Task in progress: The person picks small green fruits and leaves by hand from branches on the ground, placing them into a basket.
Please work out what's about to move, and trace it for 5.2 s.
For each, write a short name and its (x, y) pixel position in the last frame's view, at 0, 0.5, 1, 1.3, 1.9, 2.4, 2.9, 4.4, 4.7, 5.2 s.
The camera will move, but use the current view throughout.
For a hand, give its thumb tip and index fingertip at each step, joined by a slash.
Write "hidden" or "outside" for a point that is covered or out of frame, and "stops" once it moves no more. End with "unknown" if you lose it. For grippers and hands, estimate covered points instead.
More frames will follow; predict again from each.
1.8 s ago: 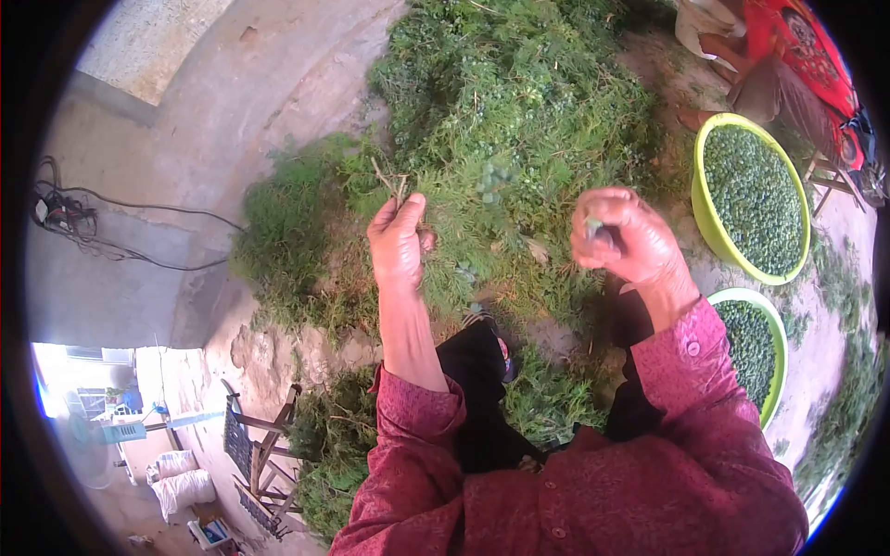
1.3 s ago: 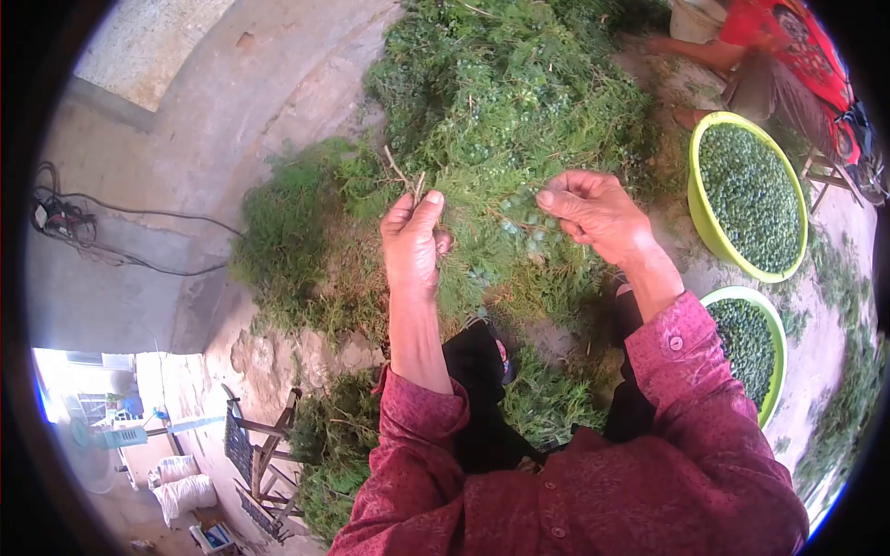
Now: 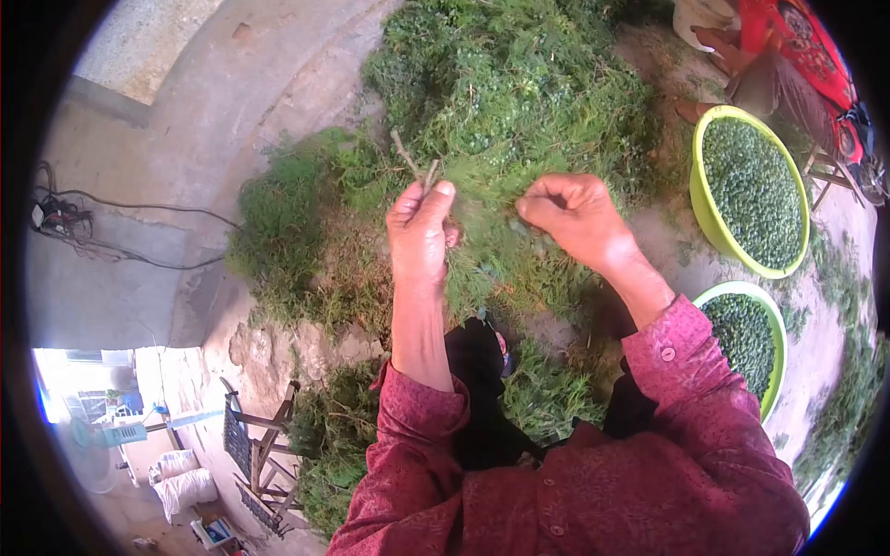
forked cypress branch with green berries: (480, 222) (455, 223) (454, 224) (440, 226) (461, 220) (461, 220) (449, 217) (438, 214) (420, 216) (443, 218)
handful of green berries: hidden (556, 220) (562, 218) (566, 217) (545, 228) (538, 230) (523, 231) (511, 238) hidden hidden
left hand: (446, 182)/(442, 185) (396, 187)/(395, 190) (402, 189)/(398, 191) (382, 193)/(387, 196) (411, 187)/(407, 190) (410, 188)/(409, 191) (396, 188)/(397, 190) (394, 187)/(396, 190) (364, 206)/(371, 188) (376, 188)/(398, 182)
right hand: (526, 207)/(528, 215) (553, 183)/(545, 194) (518, 218)/(526, 217) (561, 193)/(552, 203) (519, 194)/(514, 188) (511, 210)/(509, 192) (515, 199)/(506, 212) (496, 221)/(499, 226) (638, 193)/(637, 182) (748, 334)/(756, 316)

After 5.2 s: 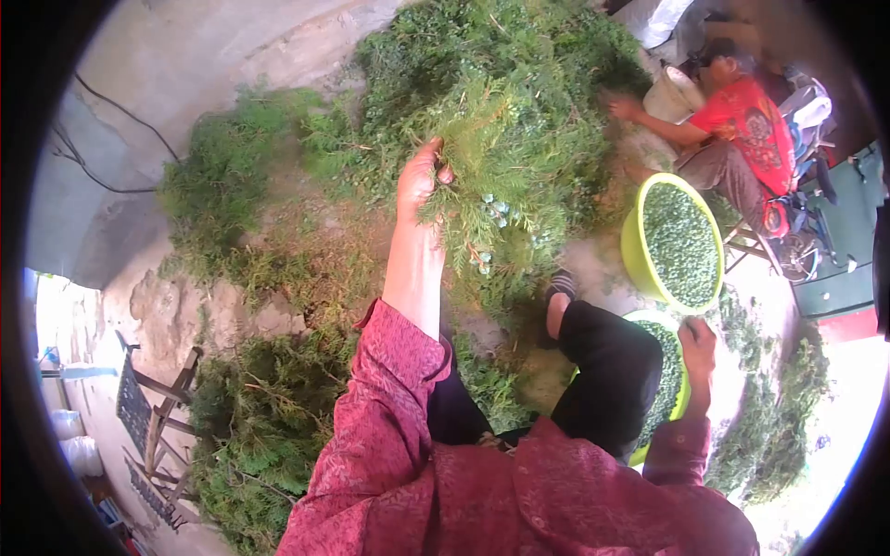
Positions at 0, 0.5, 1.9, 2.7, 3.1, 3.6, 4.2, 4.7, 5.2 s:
forked cypress branch with green berries: (480, 181) (499, 173) (474, 189) (485, 177) (465, 182) (471, 182) (465, 172) (471, 162) (470, 165)
handful of green berries: hidden hidden (508, 295) hidden hidden (508, 295) (486, 263) (461, 278) (475, 266)
left hand: (432, 134)/(448, 138) (453, 138)/(465, 141) (428, 137)/(446, 139) (440, 146)/(459, 133) (426, 154)/(431, 142) (429, 159)/(430, 149) (429, 155)/(433, 137) (413, 146)/(429, 135) (406, 141)/(426, 131)
right hand: (681, 331)/(686, 320) (519, 218)/(520, 211) (517, 289)/(507, 275) (500, 232)/(504, 232) (507, 258)/(499, 258) (505, 269)/(502, 265) (492, 246)/(486, 241) (449, 251)/(448, 233) (467, 235)/(465, 246)

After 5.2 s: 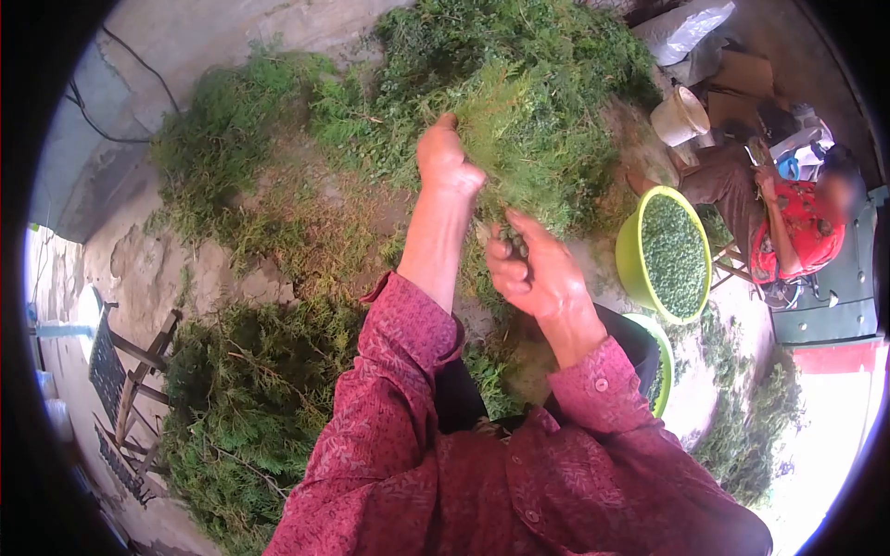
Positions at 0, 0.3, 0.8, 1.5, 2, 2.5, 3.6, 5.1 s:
forked cypress branch with green berries: (512, 146) (486, 138) (488, 135) (251, 335) hidden hidden hidden hidden
handful of green berries: (515, 245) (584, 288) hidden hidden hidden hidden hidden hidden
left hand: (451, 112)/(472, 105) (438, 124)/(456, 112) (443, 135)/(457, 126) (300, 287)/(276, 263) (423, 241)/(419, 234) (418, 218)/(417, 217) (425, 230)/(418, 228) (514, 182)/(514, 178)
right hand: (511, 212)/(505, 224) (593, 261)/(582, 263) (654, 385)/(667, 373) (601, 267)/(603, 255) (508, 264)/(501, 258) (505, 255)/(498, 253) (507, 253)/(497, 258) (559, 247)/(553, 250)

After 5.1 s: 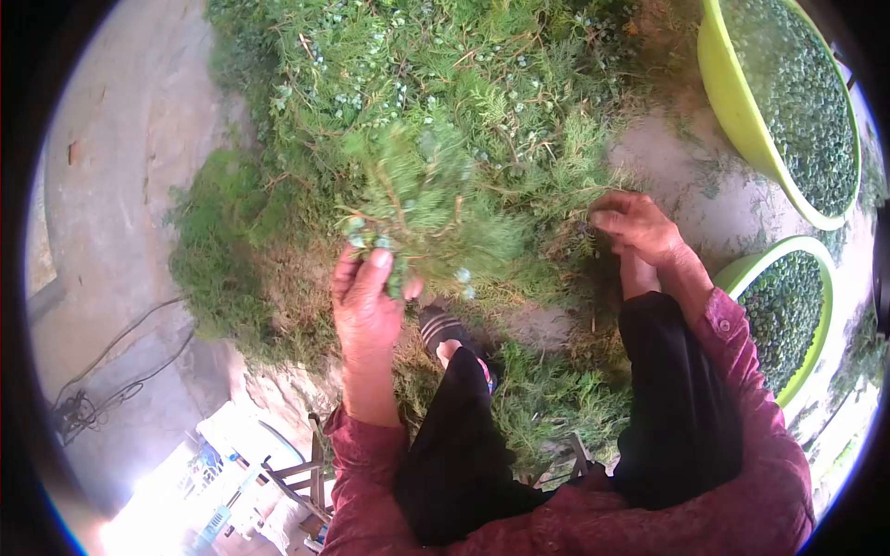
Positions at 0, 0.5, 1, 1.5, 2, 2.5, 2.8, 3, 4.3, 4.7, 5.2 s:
leafy cypress sprig with berries: (417, 211) (451, 224) hidden hidden hidden hidden hidden hidden hidden hidden hidden
small cypress sprig with berry cluster: (573, 206) (564, 208) (560, 285) (469, 231) (429, 215) (439, 201) (439, 201) (439, 201) hidden hidden hidden
thin cypress branch: hidden hidden hidden hidden hidden hidden hidden hidden (476, 219) (476, 212) (464, 252)
handful of green berries: hidden hidden hidden (570, 222) (547, 231) (525, 254) (524, 250) (522, 250) hidden hidden hidden
left hand: (382, 253)/(380, 234) (406, 251)/(384, 230) (537, 246)/(565, 246) (468, 234)/(477, 231) (453, 232)/(449, 223) (528, 268)/(520, 243) (518, 257)/(511, 253) (517, 256)/(511, 254) (449, 221)/(462, 196) (450, 222)/(458, 222) (444, 300)/(444, 297)
right hand: (595, 220)/(593, 212) (596, 205)/(598, 193) (556, 232)/(536, 222) (599, 158)/(545, 177) (586, 159)/(519, 194) (549, 190)/(496, 234) (547, 194)/(496, 238) (538, 213)/(510, 239) (732, 303)/(735, 265) (606, 254)/(598, 209) (530, 259)/(524, 232)

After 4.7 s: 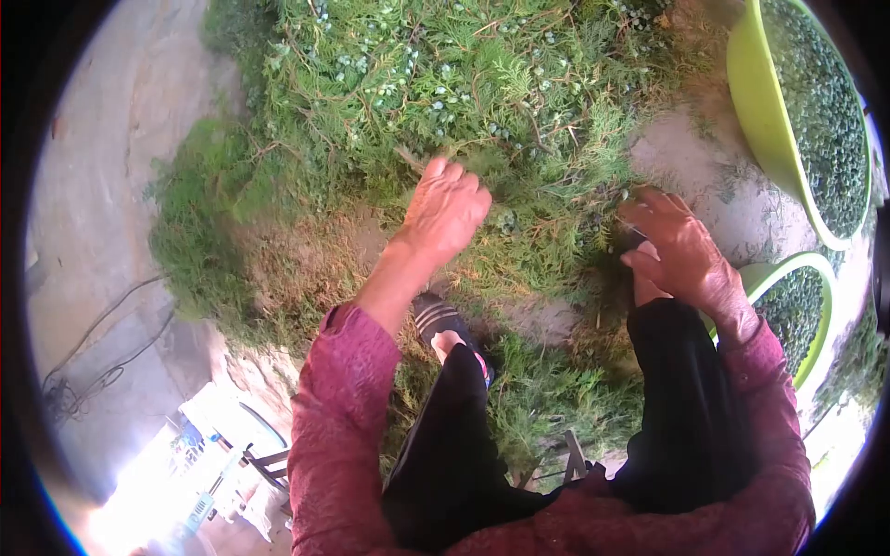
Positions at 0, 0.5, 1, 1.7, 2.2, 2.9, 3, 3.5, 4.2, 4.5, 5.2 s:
thin cypress branch: (494, 195) (483, 241) (507, 255) (518, 271) (520, 278) (518, 276) (518, 276) (516, 269) (489, 278) (392, 319) hidden
left hand: (463, 204)/(472, 204) (458, 295)/(458, 291) (498, 290)/(497, 287) (492, 311)/(489, 302) (487, 312)/(487, 302) (483, 307)/(484, 297) (484, 305)/(482, 293) (489, 298)/(490, 287) (456, 296)/(458, 287) (386, 323)/(383, 322) (403, 289)/(387, 269)
right hand: (638, 254)/(635, 205) (567, 255)/(554, 222) (530, 246)/(530, 216) (553, 251)/(554, 241) (590, 198)/(588, 207) (579, 257)/(580, 251) (573, 271)/(565, 265) (536, 297)/(526, 275) (578, 250)/(577, 267) (575, 266)/(576, 276) (554, 265)/(557, 276)

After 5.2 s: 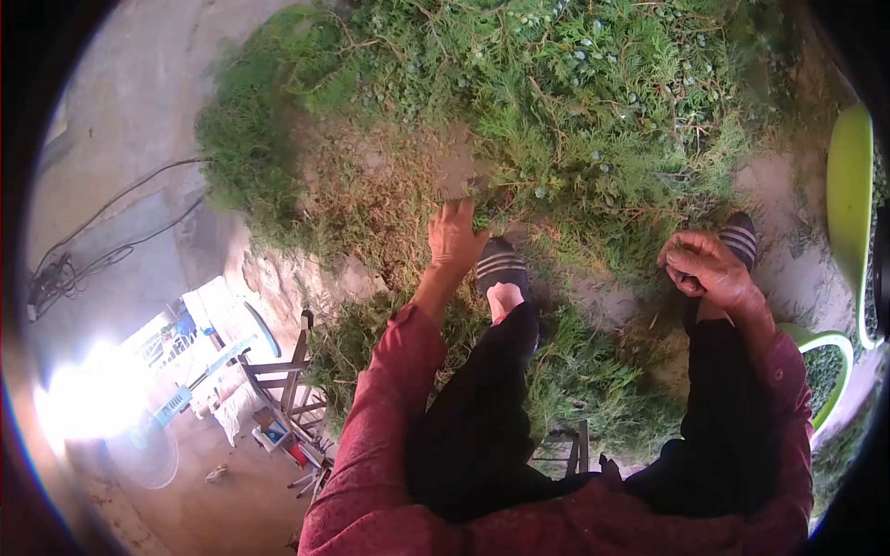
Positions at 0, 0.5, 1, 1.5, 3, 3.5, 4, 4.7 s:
bushy cypress branch: (542, 174) (542, 174) (585, 157) (666, 196) hidden hidden hidden hidden
left hand: (483, 228)/(471, 201) (496, 208)/(490, 191) (527, 198)/(528, 187) (535, 232)/(547, 223) unknown

